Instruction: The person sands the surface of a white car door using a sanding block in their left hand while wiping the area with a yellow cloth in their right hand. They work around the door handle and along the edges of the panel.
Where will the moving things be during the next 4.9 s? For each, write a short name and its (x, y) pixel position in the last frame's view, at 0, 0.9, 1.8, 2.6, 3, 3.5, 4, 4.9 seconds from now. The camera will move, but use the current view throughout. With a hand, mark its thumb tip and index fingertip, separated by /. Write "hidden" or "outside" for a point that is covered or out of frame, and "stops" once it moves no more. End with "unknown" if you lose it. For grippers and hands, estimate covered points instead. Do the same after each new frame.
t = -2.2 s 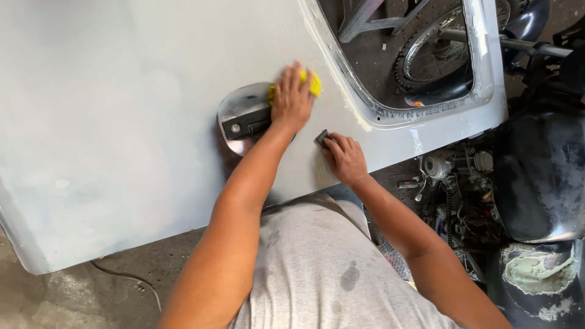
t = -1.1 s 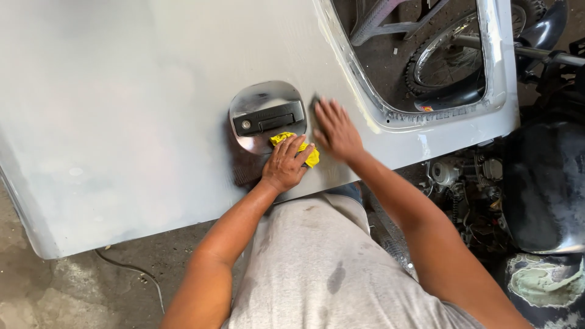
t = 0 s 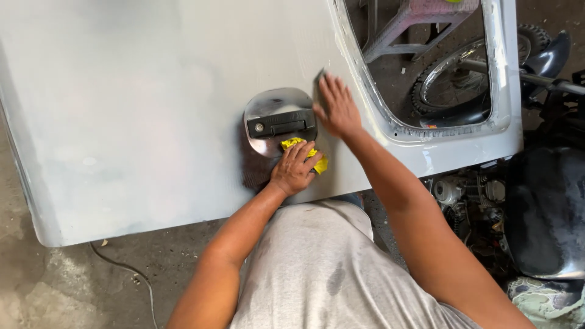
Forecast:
yellow cloth: (305, 153) (306, 153) (226, 140) (211, 139) (209, 139) (208, 140) (209, 139) (267, 150)
dark sanding block: (321, 80) (338, 121) (264, 77) (227, 137) (220, 107) (215, 120) (218, 124) (311, 154)
left hand: (313, 174)/(321, 153) (313, 173)/(321, 153) (233, 152)/(220, 134) (217, 147)/(204, 133) (211, 150)/(199, 135) (209, 150)/(198, 137) (208, 149)/(199, 136) (275, 164)/(273, 144)
right hand: (314, 106)/(323, 77) (332, 145)/(341, 120) (256, 107)/(264, 79) (239, 160)/(226, 141) (232, 133)/(223, 108) (227, 146)/(219, 121) (232, 151)/(221, 125) (312, 181)/(315, 153)

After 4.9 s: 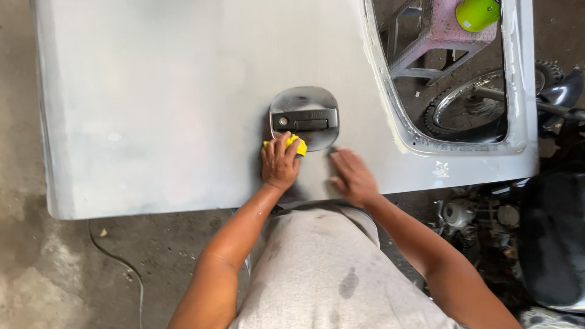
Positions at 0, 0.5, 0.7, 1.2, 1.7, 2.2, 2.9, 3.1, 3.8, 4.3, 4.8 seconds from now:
yellow cloth: (292, 144) (290, 141) (291, 143) (293, 154) (293, 154) (293, 153) (295, 156) (295, 154) (295, 156) (294, 157) (291, 161)
dark sanding block: (334, 153) (347, 142) (331, 140) (336, 147) (327, 149) (324, 152) (338, 153) (359, 112) (312, 179) (327, 168) (317, 160)
left hand: (298, 159)/(298, 140) (293, 154)/(293, 136) (294, 154)/(290, 136) (296, 167)/(294, 147) (295, 170)/(294, 148) (295, 169)/(296, 148) (295, 170)/(295, 149) (295, 170)/(295, 149) (296, 171)/(295, 149) (299, 173)/(296, 152) (296, 174)/(291, 156)
right hand: (333, 179)/(337, 153) (338, 175)/(341, 150) (320, 165)/(331, 139) (329, 174)/(336, 148) (323, 173)/(328, 149) (322, 177)/(324, 152) (342, 174)/(338, 155) (349, 134)/(361, 112) (323, 201)/(317, 177) (333, 194)/(330, 168) (325, 187)/(322, 160)

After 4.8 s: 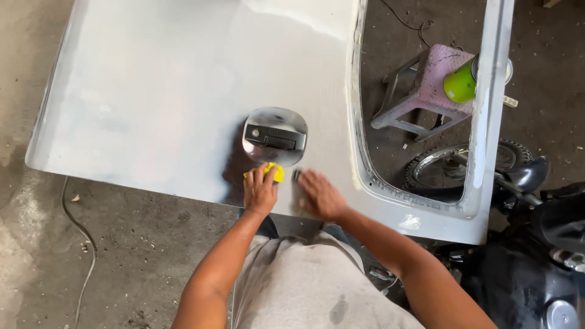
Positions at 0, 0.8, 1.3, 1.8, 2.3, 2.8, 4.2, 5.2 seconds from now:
yellow cloth: (271, 172) (315, 90) (269, 54) (278, 55) (281, 53) stops
dark sanding block: (297, 175) (356, 75) (356, 45) (338, 22) (314, 15) (292, 28) (309, 25) (346, 21)
left hand: (274, 185)/(272, 166) (307, 101)/(312, 82) (285, 73)/(276, 52) (287, 71)/(285, 50) stops
right hand: (299, 203)/(301, 176) (336, 104)/(352, 89) (338, 78)/(355, 66) (319, 61)/(335, 46) (304, 56)/(312, 39) (294, 69)/(296, 51) (307, 70)/(311, 52) (331, 58)/(344, 44)

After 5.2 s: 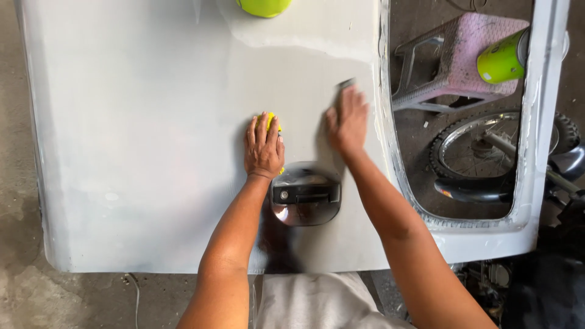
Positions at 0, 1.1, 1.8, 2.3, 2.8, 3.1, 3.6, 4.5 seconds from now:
yellow cloth: (272, 122) (272, 125) (247, 176) (246, 156) (264, 124) (256, 136) (255, 130) (255, 140)
dark sanding block: (346, 86) (318, 113) (229, 128) (201, 153) (198, 167) (199, 170) (199, 170) (210, 176)
left hand: (280, 140)/(275, 117) (278, 140)/(274, 117) (228, 159)/(216, 135) (232, 177)/(230, 151) (235, 197)/(229, 169) (235, 133)/(231, 108) (202, 143)/(199, 132) (217, 177)/(218, 172)
right hand: (331, 108)/(346, 87) (318, 142)/(321, 116) (247, 145)/(249, 124) (251, 167)/(254, 150) (255, 136)/(262, 116) (251, 150)/(254, 131) (250, 147)/(254, 127) (249, 152)/(254, 132)

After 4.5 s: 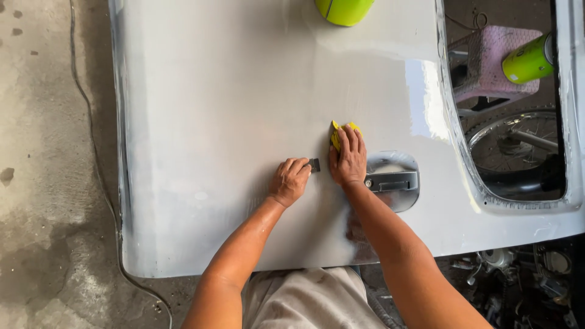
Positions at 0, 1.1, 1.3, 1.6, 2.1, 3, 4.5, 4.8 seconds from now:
dark sanding block: (312, 165) (312, 165) (312, 166) (313, 164) (312, 165) (299, 122) (316, 153) (250, 118)
left hand: (307, 172)/(308, 168) (307, 174)/(310, 173) (304, 176)/(308, 173) (308, 173)/(311, 173) (304, 174)/(312, 171) (314, 155)/(298, 127) (323, 190)/(316, 156) (268, 145)/(250, 123)

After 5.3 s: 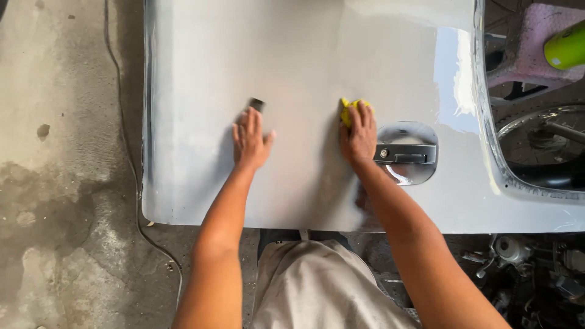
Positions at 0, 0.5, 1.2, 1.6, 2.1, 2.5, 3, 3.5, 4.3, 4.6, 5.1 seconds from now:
yellow cloth: (352, 111) (322, 104) (355, 161) (353, 155) (350, 154) (348, 153) (348, 152) (347, 153) (343, 151) (340, 152) (299, 122)
dark sanding block: (256, 107) (241, 154) (317, 130) (286, 91) (325, 98) (312, 84) (280, 110) (252, 130) (272, 158) (275, 170) (224, 182)
left hand: (274, 132)/(256, 112) (258, 183)/(242, 160) (312, 166)/(312, 136) (301, 131)/(291, 103) (328, 133)/(324, 104) (321, 116)/(310, 88) (295, 146)/(285, 119) (272, 158)/(253, 135) (270, 189)/(266, 162) (277, 204)/(273, 175) (229, 210)/(217, 185)
right hand: (343, 125)/(351, 106) (321, 119)/(323, 97) (345, 168)/(357, 154) (342, 163)/(354, 149) (341, 162)/(352, 148) (340, 162)/(350, 148) (339, 161)/(349, 147) (339, 160)/(349, 148) (334, 160)/(344, 145) (332, 161)/(341, 146) (290, 134)/(296, 116)

